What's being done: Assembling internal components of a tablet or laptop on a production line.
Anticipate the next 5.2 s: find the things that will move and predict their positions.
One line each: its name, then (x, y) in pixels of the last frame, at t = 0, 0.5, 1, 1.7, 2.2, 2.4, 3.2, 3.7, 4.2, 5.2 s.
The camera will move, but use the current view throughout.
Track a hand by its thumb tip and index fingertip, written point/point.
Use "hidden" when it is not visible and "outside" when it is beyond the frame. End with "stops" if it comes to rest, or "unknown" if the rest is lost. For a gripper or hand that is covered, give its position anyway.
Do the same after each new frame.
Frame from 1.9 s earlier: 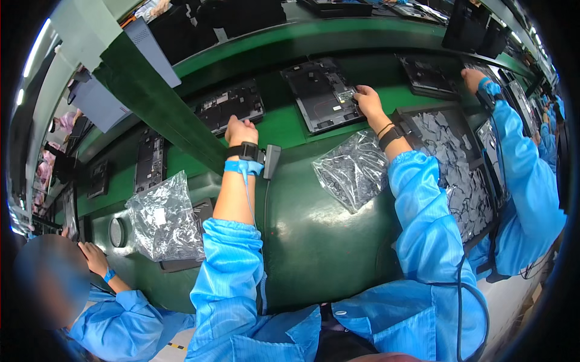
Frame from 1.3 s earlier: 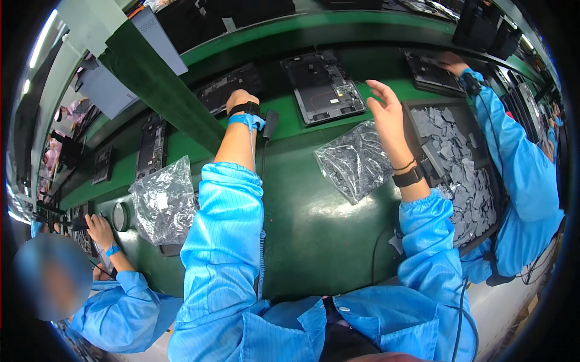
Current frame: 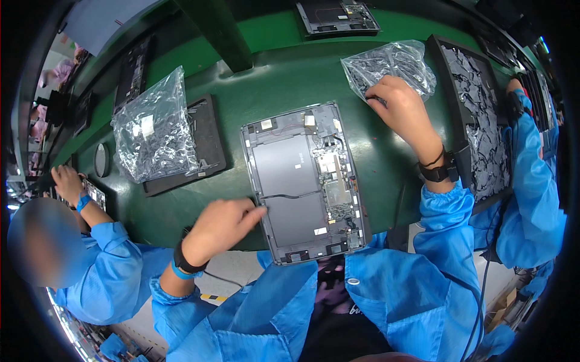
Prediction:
small gray cover plate: (324, 122) (324, 122) (326, 123) (317, 129) (314, 146) (316, 141) stops
thin gray button strip: hidden hidden hidden hidden hidden hidden (201, 163) (194, 148) (291, 120) (314, 129)
left hand: (259, 216)/(250, 217) (297, 139)/(296, 125) (297, 153)/(301, 139) (307, 141)/(312, 121) (285, 156)/(280, 147) (236, 154)/(233, 149) (200, 169)/(195, 161) (191, 148)/(191, 144) (286, 121)/(293, 120) (307, 134)/(301, 104)
right hand: (374, 99)/(374, 95) (370, 99)/(370, 94) (336, 139)/(336, 108) (338, 155)/(340, 149) (377, 104)/(375, 98) (376, 102)/(373, 96) (366, 93)/(364, 85) (342, 109)/(340, 101) (342, 115)/(344, 105) (319, 135)/(315, 120)

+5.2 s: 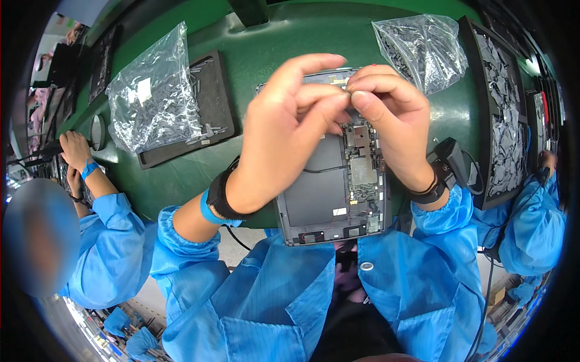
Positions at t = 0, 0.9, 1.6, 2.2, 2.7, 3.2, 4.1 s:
thin gray button strip: (348, 90) (346, 69) (351, 71) hidden hidden hidden hidden
left hand: (339, 95)/(331, 59) (331, 75)/(331, 69) (338, 74)/(334, 70) (339, 73)/(334, 69) (339, 75)/(334, 71) (333, 75)/(334, 70) (338, 76)/(333, 73)
right hand: (353, 98)/(350, 79) (370, 66)/(368, 53) (366, 76)/(366, 71) (366, 74)/(362, 65) (369, 76)/(368, 68) (369, 78)/(365, 69) (364, 76)/(369, 71)

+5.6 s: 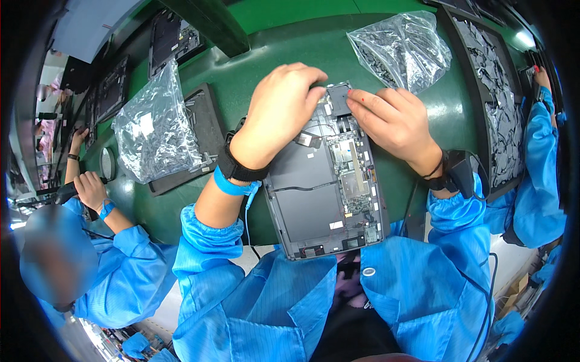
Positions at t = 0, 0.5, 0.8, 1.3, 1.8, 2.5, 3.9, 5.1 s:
small gray cover plate: (339, 100) (337, 102) (341, 102) (339, 99) (343, 98) (338, 99) (342, 107) (357, 109)
left hand: (320, 89)/(321, 76) (322, 93)/(321, 88) (322, 96)/(328, 85) (322, 93)/(328, 82) (324, 92)/(331, 80) (319, 92)/(325, 79) (321, 95)/(329, 82) (280, 179)/(283, 159)
right hand: (365, 116)/(357, 103) (362, 122)/(351, 106) (365, 122)/(350, 107) (359, 119)/(348, 107) (365, 127)/(348, 101) (356, 116)/(340, 102) (363, 129)/(356, 116) (335, 107)/(338, 78)

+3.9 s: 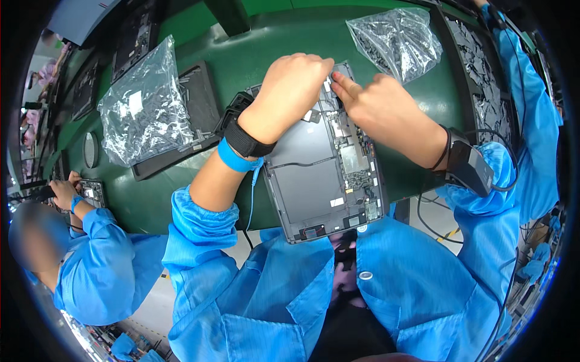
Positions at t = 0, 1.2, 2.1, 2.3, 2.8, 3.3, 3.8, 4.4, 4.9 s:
open tablet chassis with black cable: (324, 156) (315, 153) (305, 139) (305, 133) (319, 95) outside outside (178, 17) (178, 17)
open tablet chassis with red wire: hidden outside outside outside outside outside outside outside (348, 2)
small gray cover plate: (342, 80) (366, 68) (366, 68) (366, 68) (366, 68) hidden hidden hidden hidden
left hand: (316, 74)/(324, 63) (275, 154)/(276, 137) (267, 156)/(259, 128) (266, 147)/(260, 121) (269, 85)/(277, 76) (296, 106)/(297, 88) (293, 110)/(295, 93) (307, 81)/(311, 71) (282, 1)/outside
right hand: (357, 108)/(350, 97) (329, 88)/(332, 61) (366, 79)/(360, 51) (367, 70)/(360, 41) (389, 94)/(381, 66) outside outside outside (440, 36)/(426, 25)

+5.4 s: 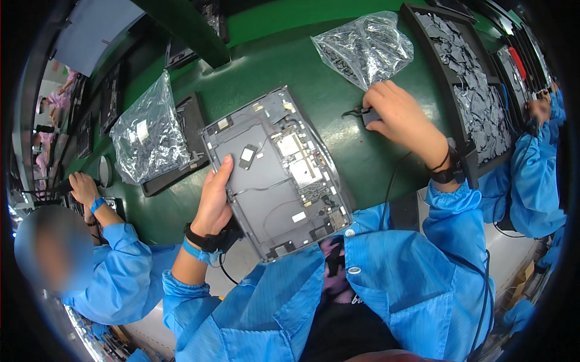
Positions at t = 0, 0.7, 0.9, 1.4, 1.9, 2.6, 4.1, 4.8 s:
open tablet chassis with red wire: (276, 176) (298, 157) stops
small gray cover plate: (372, 117) hidden hidden hidden (306, 128) stops
thin gray button strip: hidden hidden hidden hidden hidden (180, 119) (292, 76) (305, 84)
left hand: (228, 154)/(240, 150) (309, 112)/(313, 87) (311, 109)/(315, 82) (302, 169)/(311, 139) (190, 121)/(184, 118) (182, 124)/(178, 118) (287, 76)/(297, 68) (294, 82)/(300, 62)
right hand: (374, 119)/(370, 104) (359, 57)/(358, 51) (351, 64)/(350, 60) (346, 65)/(346, 61) (348, 56)/(347, 50) (335, 75)/(332, 66) (331, 81)/(330, 74) (314, 80)/(314, 73)

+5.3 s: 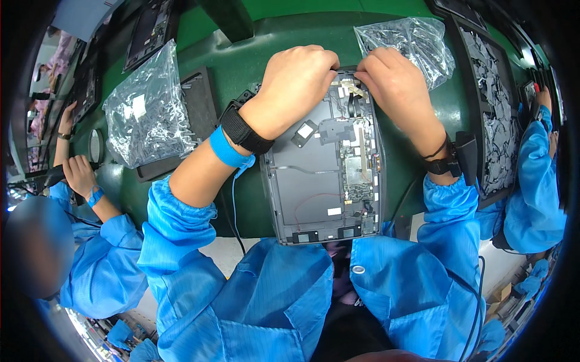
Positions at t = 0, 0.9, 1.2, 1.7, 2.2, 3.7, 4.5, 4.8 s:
small gray cover plate: (336, 131) (336, 131) (336, 131) (336, 131) (337, 133) (350, 87) stops
left hand: (331, 73)/(331, 69) (333, 77)/(329, 74) (335, 76)/(329, 73) (336, 76)/(329, 74) (322, 137)/(320, 119) (332, 77)/(331, 71) (331, 77)/(328, 71) (265, 127)/(252, 103)
right hand: (361, 76)/(368, 72) (360, 77)/(362, 75) (361, 77)/(363, 74) (360, 76)/(360, 72) (386, 81)/(384, 72) (365, 112)/(360, 93) (360, 119)/(351, 97) (382, 133)/(380, 99)

